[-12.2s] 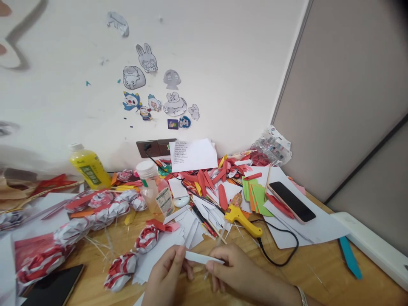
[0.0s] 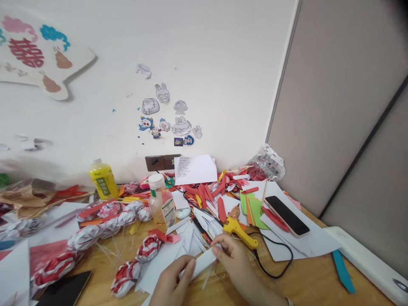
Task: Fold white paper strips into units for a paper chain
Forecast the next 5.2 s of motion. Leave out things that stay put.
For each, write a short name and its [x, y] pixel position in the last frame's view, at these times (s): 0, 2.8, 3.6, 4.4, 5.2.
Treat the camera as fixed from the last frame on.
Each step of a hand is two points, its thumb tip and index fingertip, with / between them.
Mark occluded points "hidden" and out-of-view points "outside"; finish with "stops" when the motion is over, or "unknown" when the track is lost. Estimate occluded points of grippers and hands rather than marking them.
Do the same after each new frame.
folded white paper strip: [202, 262] [193, 272] [194, 273] [192, 268] [196, 265]
right hand: [214, 248]/[213, 249] [193, 287]/[200, 291] [197, 296]/[192, 296] [198, 288]/[194, 288] [196, 275]/[199, 286]

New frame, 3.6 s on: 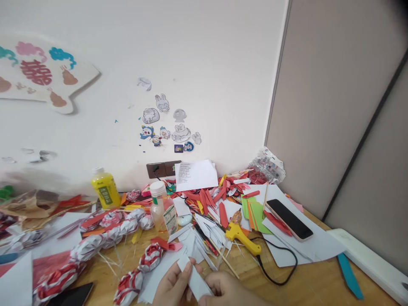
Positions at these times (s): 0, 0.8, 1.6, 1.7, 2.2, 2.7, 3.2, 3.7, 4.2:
folded white paper strip: [196, 281] [195, 276] [199, 272] [198, 272] [194, 271] [193, 276] [193, 273] stops
left hand: [193, 262]/[198, 270] [189, 258]/[193, 258] [200, 269]/[191, 291] [199, 267]/[188, 289] [199, 266]/[194, 274] [197, 268]/[191, 272] [195, 266]/[194, 278] [200, 266]/[198, 278] [202, 270]/[195, 287]
right hand: outside/[195, 305] [201, 297]/[197, 297] [198, 283]/[202, 295] [199, 283]/[203, 293] [199, 284]/[206, 294] [199, 283]/[205, 299] [199, 282]/[205, 302] [202, 276]/[208, 298] [202, 277]/[205, 299]

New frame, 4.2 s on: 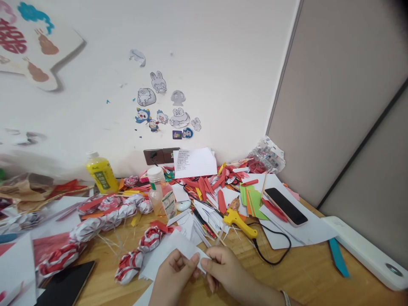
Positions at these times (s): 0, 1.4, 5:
folded white paper strip: [192, 252] [190, 255] [201, 263]
left hand: [200, 252]/[193, 266] [172, 235]/[174, 247] unknown
right hand: [200, 258]/[203, 276] [196, 266]/[208, 278] [199, 259]/[199, 264]

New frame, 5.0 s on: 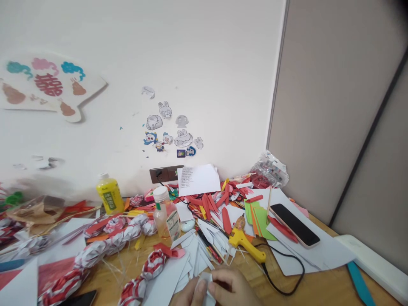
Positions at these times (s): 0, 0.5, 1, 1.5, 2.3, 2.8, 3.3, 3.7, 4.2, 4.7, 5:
folded white paper strip: [207, 292] [204, 292] [208, 304] outside outside outside outside outside outside stops
right hand: [205, 286]/[205, 293] [212, 281]/[210, 284] [211, 286]/[211, 286] [212, 287]/[213, 286] [214, 280]/[215, 287] [211, 285]/[208, 285] [213, 279]/[214, 289] [213, 281]/[207, 281] [213, 284]/[204, 283] [212, 285]/[204, 287] [213, 287]/[205, 288]

